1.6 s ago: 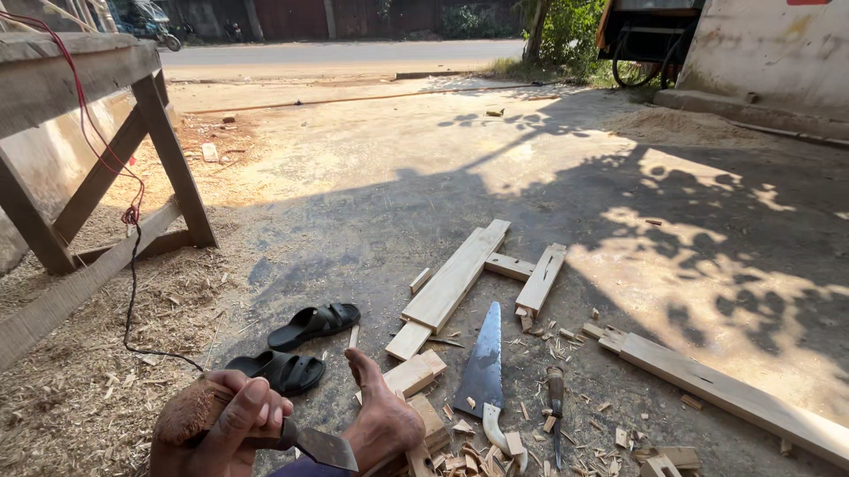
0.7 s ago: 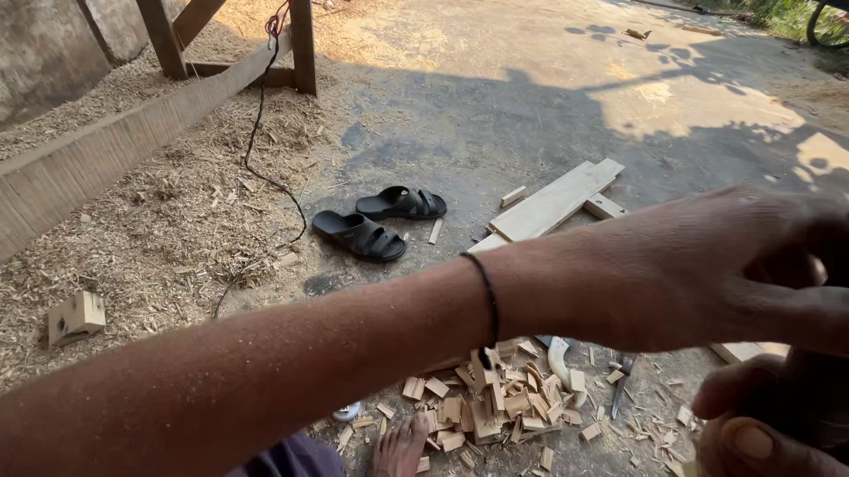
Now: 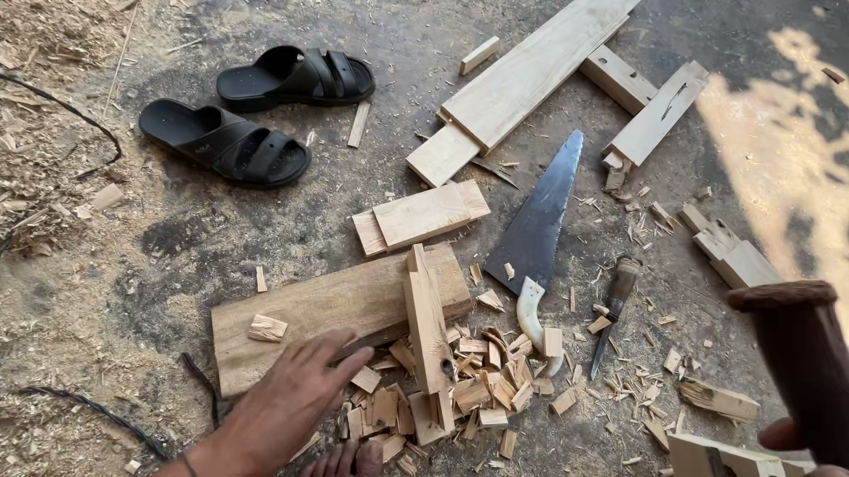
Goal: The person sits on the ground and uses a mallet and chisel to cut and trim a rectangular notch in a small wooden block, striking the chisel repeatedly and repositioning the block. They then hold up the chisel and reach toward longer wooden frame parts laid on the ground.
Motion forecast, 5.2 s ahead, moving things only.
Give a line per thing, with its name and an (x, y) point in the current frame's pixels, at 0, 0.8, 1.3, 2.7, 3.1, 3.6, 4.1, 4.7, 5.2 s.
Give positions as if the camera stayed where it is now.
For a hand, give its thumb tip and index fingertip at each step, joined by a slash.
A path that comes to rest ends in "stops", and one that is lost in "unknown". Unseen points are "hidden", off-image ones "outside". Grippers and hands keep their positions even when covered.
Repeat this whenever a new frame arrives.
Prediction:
wide chisel with reddish wooden handle: outside (586, 403) (591, 387) (591, 387) (587, 402) (587, 392) (695, 356) (573, 313) (548, 322)
small wooden block with tenons and a dark knot: (427, 331) (340, 394) (358, 410) (399, 367) (384, 368) (366, 351) (381, 349) (390, 389) (385, 397)
flat rough-ended wood offcut: (438, 413) (438, 413) (462, 413) (465, 379) stops
pile of wood chips: (491, 371) (491, 371) (500, 356) (515, 289) stops
left hand: (334, 403)/(363, 358) (346, 380)/(340, 363) (346, 398)/(343, 383) (385, 397)/(393, 339) (369, 402)/(382, 335) (364, 382)/(365, 330) (358, 385)/(365, 339) (389, 429)/(373, 365) (381, 437)/(361, 389)

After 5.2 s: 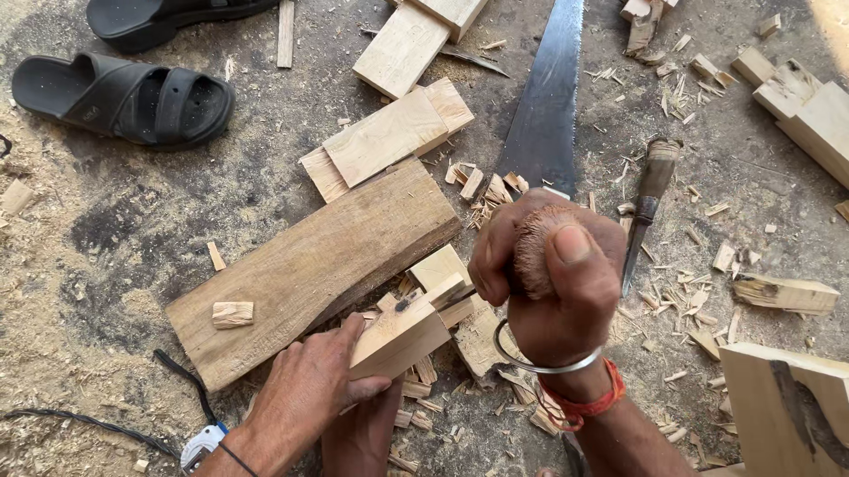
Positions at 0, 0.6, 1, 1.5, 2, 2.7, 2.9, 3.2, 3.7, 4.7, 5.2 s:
wide chisel with reddish wooden handle: (520, 265) (548, 318) (528, 285) (508, 279) (567, 311) (504, 287) (527, 296) (487, 281) (576, 310) (515, 303) (481, 279)
right hand: (626, 235)/(512, 259) (659, 280)/(538, 295) (633, 319)/(539, 275) (637, 284)/(523, 247) (684, 326)/(526, 276) (604, 288)/(493, 265) (628, 293)/(506, 281) (572, 228)/(490, 256) (636, 310)/(526, 298) (579, 284)/(488, 274) (553, 280)/(485, 268)

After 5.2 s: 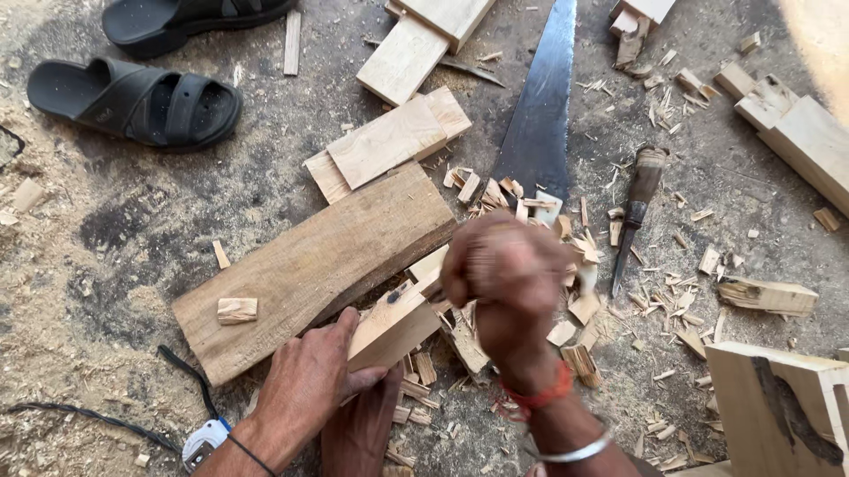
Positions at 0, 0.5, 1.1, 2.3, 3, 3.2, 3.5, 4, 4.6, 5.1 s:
wide chisel with reddish wooden handle: (478, 269) (483, 275) (492, 264) (504, 278) (522, 275) (474, 267) (479, 267) (444, 267) (454, 259) (516, 265)
right hand: (543, 271)/(481, 262) (531, 259)/(471, 256) (561, 257)/(488, 258) (557, 274)/(476, 246) (551, 273)/(484, 256) (511, 245)/(457, 257) (520, 246)/(463, 259) (492, 243)/(442, 253) (509, 234)/(453, 245) (556, 230)/(499, 249)

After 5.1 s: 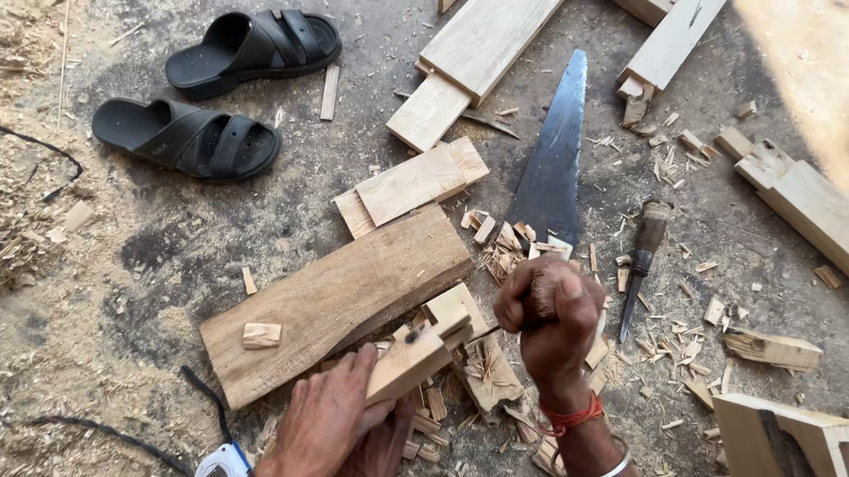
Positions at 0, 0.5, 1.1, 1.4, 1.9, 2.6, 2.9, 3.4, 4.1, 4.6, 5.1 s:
wide chisel with reddish wooden handle: (531, 305) (544, 301) (537, 305) (538, 304) (559, 308) (565, 328) (523, 317) (581, 340) (550, 329) (508, 309) (578, 328)
small wooden block with tenons and a dark knot: (398, 368) (387, 342) (388, 361) (396, 363) (403, 356) (403, 362) stops
left hand: (386, 411)/(369, 356) (388, 387)/(379, 320) (380, 395)/(383, 333) (389, 399)/(398, 333) (404, 395)/(401, 320) (407, 404)/(400, 326) stops
right hand: (569, 275)/(514, 289) (584, 279)/(529, 290) (580, 283)/(526, 292) (579, 284)/(527, 293) (618, 298)/(549, 302) (632, 337)/(528, 310) (597, 313)/(516, 288) (626, 330)/(524, 314) (598, 333)/(505, 312) (582, 318)/(509, 285) (614, 315)/(531, 299)

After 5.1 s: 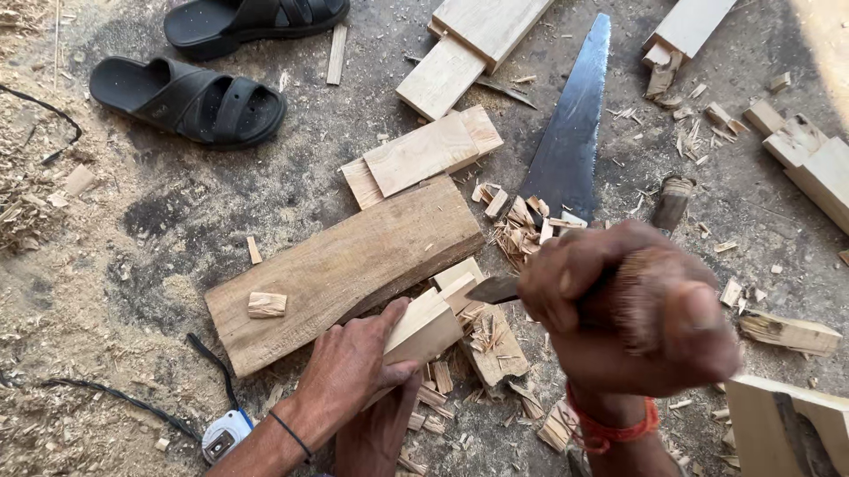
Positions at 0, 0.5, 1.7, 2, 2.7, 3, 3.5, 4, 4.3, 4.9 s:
wide chisel with reddish wooden handle: (597, 297) (530, 277) (523, 291) (550, 297) (497, 292) (487, 294) (564, 282) (508, 280) (557, 285) (568, 279)
right hand: (637, 283)/(547, 267) (582, 259)/(510, 267) (573, 262)/(495, 269) (586, 282)/(512, 272) (568, 290)/(498, 284) (560, 287)/(494, 285) (606, 272)/(525, 274) (578, 262)/(500, 263) (601, 275)/(521, 278) (611, 283)/(530, 272)

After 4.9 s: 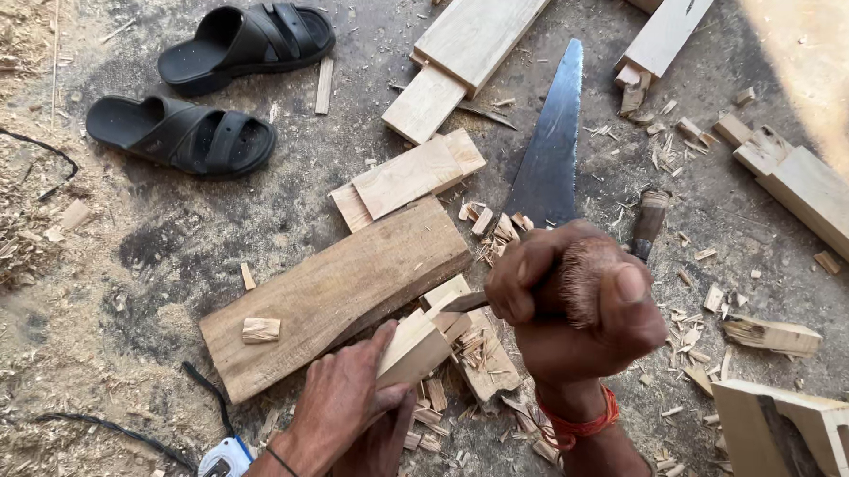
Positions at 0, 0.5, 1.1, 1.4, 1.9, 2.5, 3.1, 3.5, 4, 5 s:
wide chisel with reddish wooden handle: (547, 289) (471, 292) (526, 296) (534, 295) (530, 292) (533, 293) (534, 290) (531, 294) stops
small wooden block with tenons and a dark knot: (402, 354) (403, 354) (323, 302) (332, 314) (332, 311) (374, 334) (370, 352) (362, 334) (366, 359) (392, 355)
left hand: (407, 400)/(391, 326) (409, 399)/(394, 324) (330, 315)/(320, 322) (355, 358)/(352, 365) (330, 350)/(339, 278) (395, 376)/(369, 305) (375, 354)/(366, 321) (388, 377)/(361, 290) (376, 376)/(371, 320) (407, 386)/(404, 310)
right hand: (585, 292)/(512, 284) (530, 263)/(472, 276) (573, 265)/(520, 274) (587, 262)/(535, 271) (574, 260)/(520, 274) (580, 260)/(524, 271) (578, 261)/(524, 273) (574, 266)/(521, 275) (577, 267)/(523, 275) (582, 275)/(522, 283)

